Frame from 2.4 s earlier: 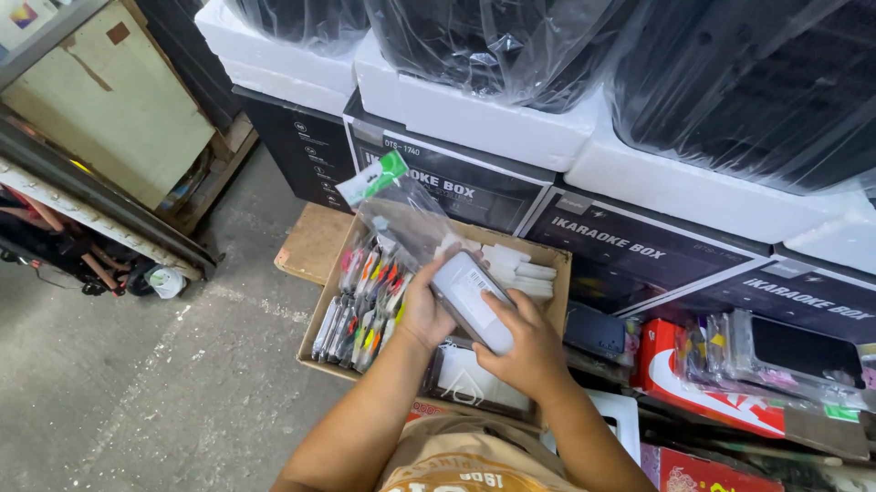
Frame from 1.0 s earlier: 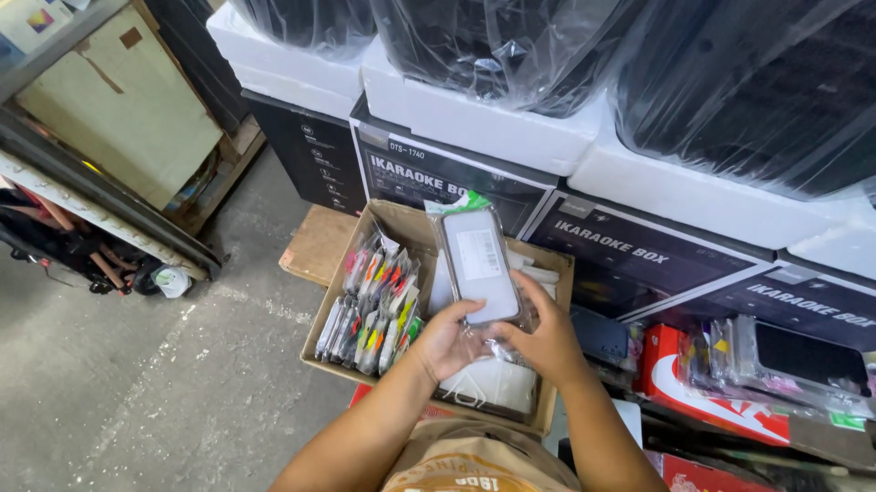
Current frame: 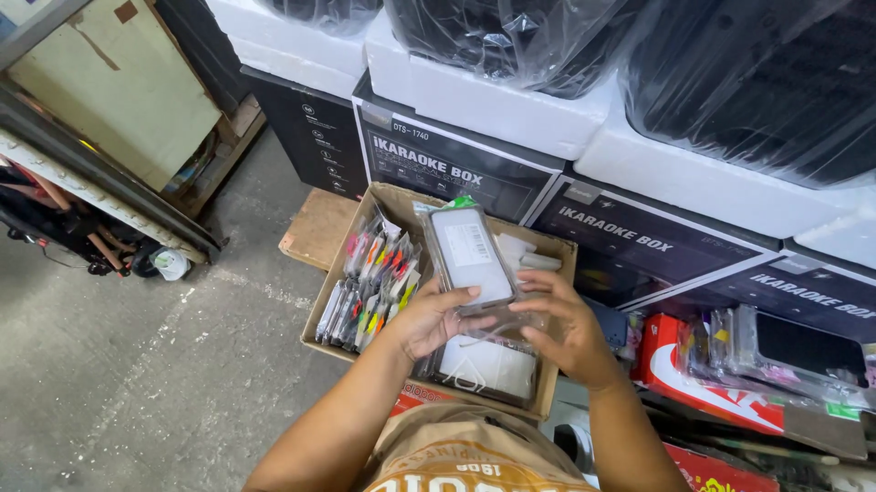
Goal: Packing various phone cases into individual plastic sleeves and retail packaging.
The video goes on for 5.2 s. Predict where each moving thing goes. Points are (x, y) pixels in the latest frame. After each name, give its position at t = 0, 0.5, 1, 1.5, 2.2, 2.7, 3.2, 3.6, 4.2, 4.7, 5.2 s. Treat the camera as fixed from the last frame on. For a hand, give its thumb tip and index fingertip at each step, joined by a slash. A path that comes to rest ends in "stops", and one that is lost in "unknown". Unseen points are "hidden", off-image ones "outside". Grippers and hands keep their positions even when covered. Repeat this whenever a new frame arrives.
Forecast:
clear phone case with barcode label: (471, 257) (472, 261) (476, 264) (506, 268) (501, 286) (501, 272) (501, 268) (508, 319) (494, 371) stops
clear plastic sleeve with green tab: (472, 267) (473, 270) (478, 270) (504, 276) (501, 283) (501, 269) (501, 260) (500, 313) (488, 369) stops
left hand: (473, 292)/(482, 268) (475, 292)/(483, 274) (465, 300)/(462, 248) (463, 318)/(471, 265) (482, 304)/(472, 308) (478, 307)/(463, 320) (476, 322)/(485, 317) (488, 355)/(499, 338) (528, 346)/(538, 333) (613, 359)/(610, 339) (578, 352)/(567, 348)
right hand: (525, 334)/(516, 308) (517, 307)/(523, 301) (538, 327)/(526, 290) (534, 309)/(526, 295) (537, 307)/(526, 300) (527, 315)/(536, 292) (523, 322)/(510, 312) (560, 325)/(548, 323) (530, 362)/(524, 346) (616, 355)/(617, 351) (616, 333)/(607, 336)

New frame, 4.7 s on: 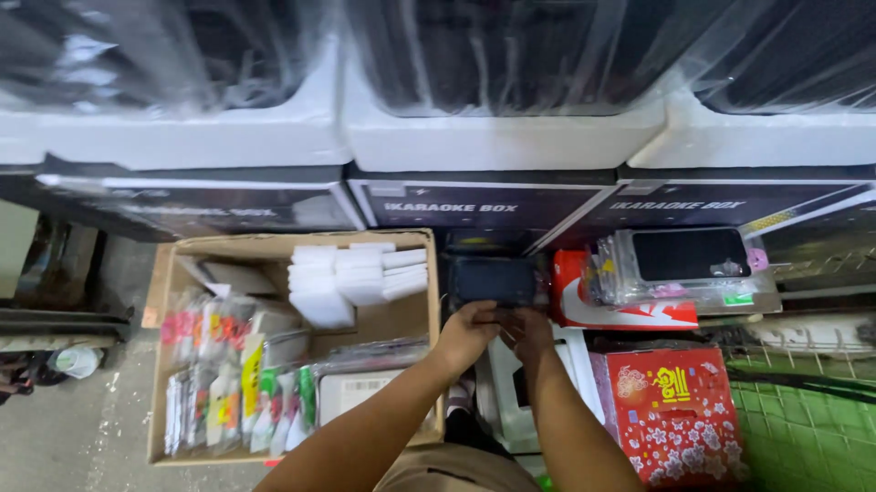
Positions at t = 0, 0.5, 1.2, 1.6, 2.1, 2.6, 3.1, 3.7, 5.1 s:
blue phone case: (493, 282) (492, 273) (510, 278) (384, 338) (288, 365) (275, 369) (273, 368) (277, 355) (280, 349)
clear plastic sleeve with pink tab: hidden (496, 277) (508, 262) (356, 311) (288, 380) (278, 383) (275, 384) (271, 371) (280, 360)
white foam insert: hidden hidden hidden hidden hidden (376, 285) (325, 304) (254, 370) (277, 350)
left hand: (495, 327)/(492, 305) (486, 314)/(480, 312) (469, 305)/(488, 301) (281, 309)/(356, 289) (242, 366)/(307, 347) (230, 367)/(292, 348) (229, 366)/(287, 347) (228, 356)/(280, 338) (253, 349)/(294, 329)
right hand: (516, 308)/(518, 302) (516, 281)/(510, 286) (552, 263)/(557, 243) (391, 295)/(385, 272) (334, 303)/(346, 264) (379, 294)/(367, 284) (356, 296)/(335, 281) (271, 452)/(240, 454) (289, 359)/(293, 302)

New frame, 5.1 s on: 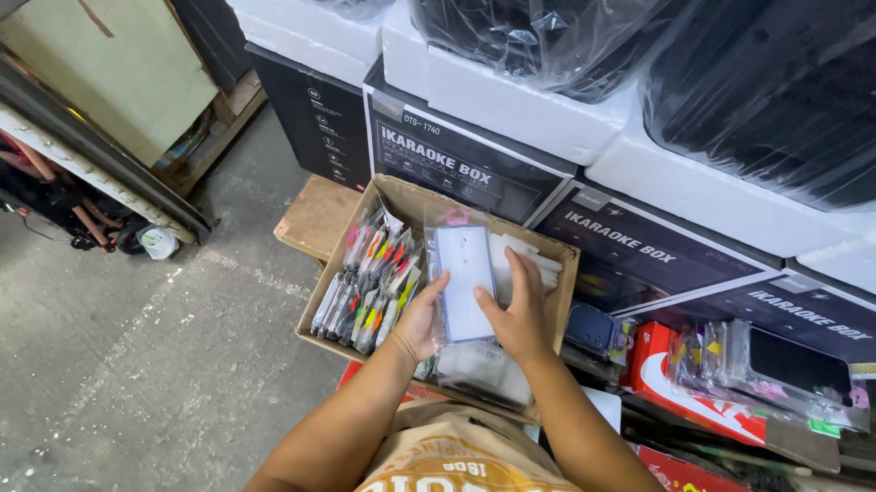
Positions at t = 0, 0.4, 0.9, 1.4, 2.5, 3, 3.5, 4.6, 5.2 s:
blue phone case: (465, 283) (482, 272) (484, 287) (476, 300) (481, 293) (469, 292) (473, 265) (457, 251) (479, 259)
clear plastic sleeve with pink tab: (457, 292) (432, 248) (376, 220) (407, 201) (420, 216) (429, 229) (461, 245) (460, 258) (477, 255)
white foam insert: (465, 283) (482, 272) (484, 287) (476, 300) (481, 293) (469, 292) (473, 265) (457, 253) (479, 261)
left hand: (447, 273)/(474, 274) (428, 254)/(445, 251) (364, 233)/(370, 209) (426, 240)/(439, 230) (457, 261)/(468, 254) (447, 262)/(459, 250) (480, 296)/(494, 286) (461, 304)/(474, 292) (480, 311)/(467, 311)
right hand: (477, 294)/(506, 250) (471, 315)/(502, 262) (482, 333)/(518, 274) (483, 344)/(511, 281) (485, 339)/(515, 266) (501, 360)/(497, 277) (499, 332)/(511, 255) (493, 354)/(494, 296) (514, 300)/(518, 304)

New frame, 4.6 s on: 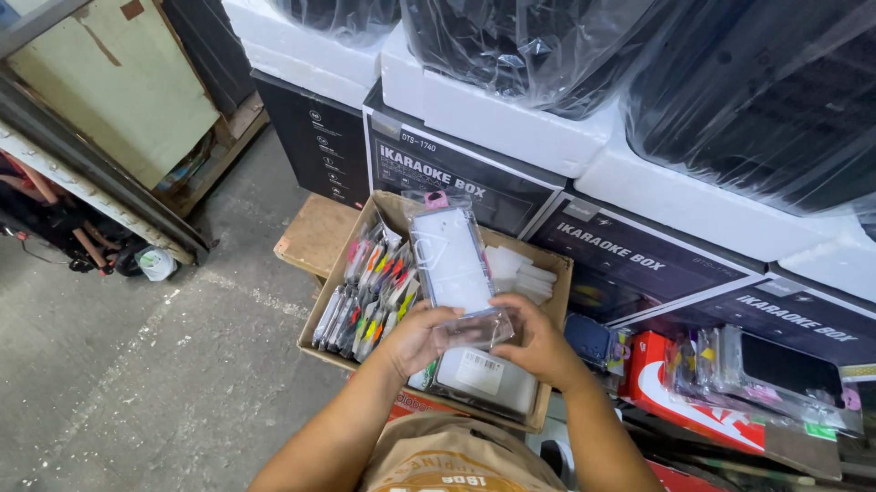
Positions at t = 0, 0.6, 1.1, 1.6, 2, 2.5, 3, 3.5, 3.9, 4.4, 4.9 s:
blue phone case: (453, 262) (474, 270) (475, 274) (475, 274) (468, 309) (488, 363) (484, 383) stops
clear plastic sleeve with pink tab: (456, 269) (473, 266) (474, 266) (474, 264) (461, 303) (483, 362) (479, 383) stops
white foam insert: (453, 264) (474, 271) (475, 275) (475, 275) (468, 309) (488, 364) (484, 383) stops
blue phone case: (586, 340) (586, 340) (586, 340) (586, 340) (586, 340) (586, 340) (586, 340) (586, 340) (590, 326) (575, 325) (584, 325)
left hand: (457, 312)/(470, 301) (475, 319)/(463, 320) (458, 314)/(449, 302) (459, 323)/(459, 316) (464, 355)/(467, 339) (451, 354)/(467, 323) (562, 336)/(567, 317) (636, 338)/(628, 314) (578, 332)/(577, 321) (580, 364)/(584, 346) (598, 364)/(600, 348)
right hand: (489, 361)/(488, 304) (508, 308)/(512, 313) (502, 315)/(519, 309) (508, 313)/(510, 298) (510, 317)/(506, 300) (539, 346)/(527, 345) (567, 347)/(567, 324) (631, 356)/(635, 345) (624, 356)/(635, 353) (623, 352)/(633, 359) (615, 359)/(620, 353)

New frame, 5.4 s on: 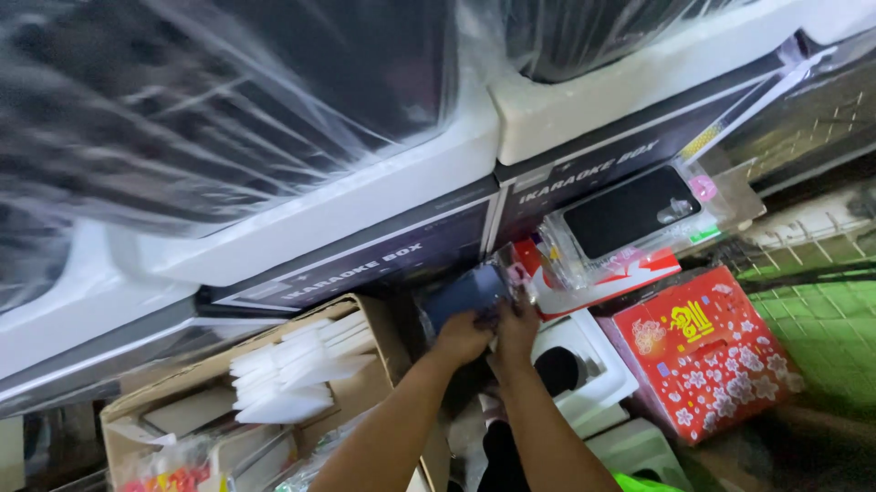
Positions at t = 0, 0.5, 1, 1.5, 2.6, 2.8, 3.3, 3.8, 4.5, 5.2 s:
blue phone case: (463, 298) (356, 417) outside outside (239, 476) (235, 472) (216, 478) (210, 469) (245, 448) (238, 481)
clear plastic sleeve with pink tab: (471, 295) (331, 403) outside outside outside outside outside outside outside outside
white foam insert: hidden hidden hidden (281, 390) outside outside outside outside (219, 474) outside
left hand: (491, 330)/(480, 323) (335, 440)/(346, 384) outside outside outside/(204, 471) outside/(204, 475) outside/(201, 471) outside/(195, 471) outside (154, 478)/(161, 455)
right hand: (499, 301)/(507, 287) (344, 370)/(343, 348) (234, 414)/(229, 402) (285, 423)/(267, 402) outside outside outside outside outside/(226, 455) outside/(218, 485)

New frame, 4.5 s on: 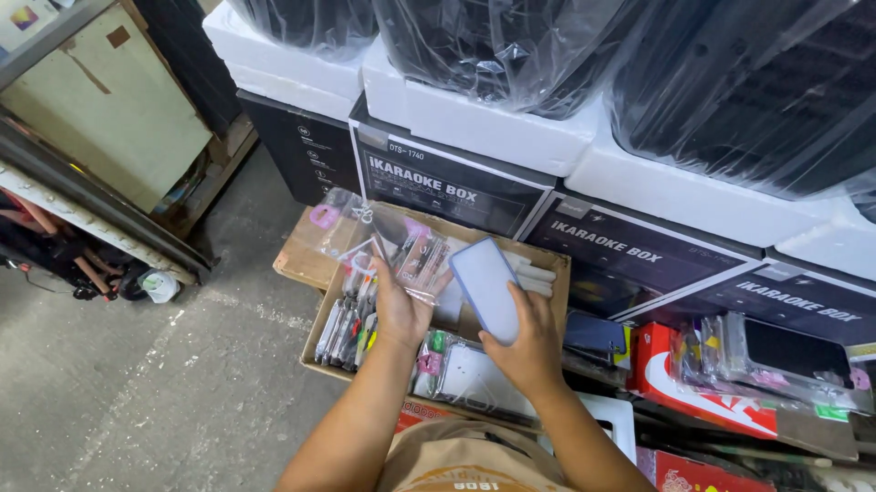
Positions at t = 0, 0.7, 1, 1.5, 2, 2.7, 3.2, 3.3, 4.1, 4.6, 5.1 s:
blue phone case: (491, 291) (475, 307) (503, 296) (489, 299) (490, 305) (491, 302) (493, 296) (496, 293) (482, 300) (459, 296) (462, 277)
clear plastic sleeve with pink tab: (379, 246) (380, 245) (387, 248) (391, 249) (407, 238) (402, 240) (397, 265) (398, 264) (403, 253) (402, 227) (450, 262)
white foam insert: (491, 291) (475, 307) (503, 296) (489, 299) (490, 305) (491, 302) (493, 296) (496, 293) (482, 300) (459, 296) (462, 277)
left hand: (372, 257)/(379, 235) (422, 262)/(422, 253) (429, 263)/(427, 257) (427, 252)/(430, 246) (433, 254)/(456, 248) (433, 256)/(459, 250) (417, 258)/(441, 248) (419, 260)/(444, 248) (442, 261)/(459, 256) (439, 269)/(450, 260) (469, 303)/(482, 292)
right hand: (484, 336)/(511, 283) (485, 356)/(496, 296) (502, 340)/(525, 287) (492, 346)/(508, 289) (501, 355)/(504, 290) (504, 351)/(506, 287) (493, 345)/(512, 284) (492, 339)/(517, 282) (490, 352)/(497, 287) (487, 363)/(479, 292) (486, 338)/(481, 266)

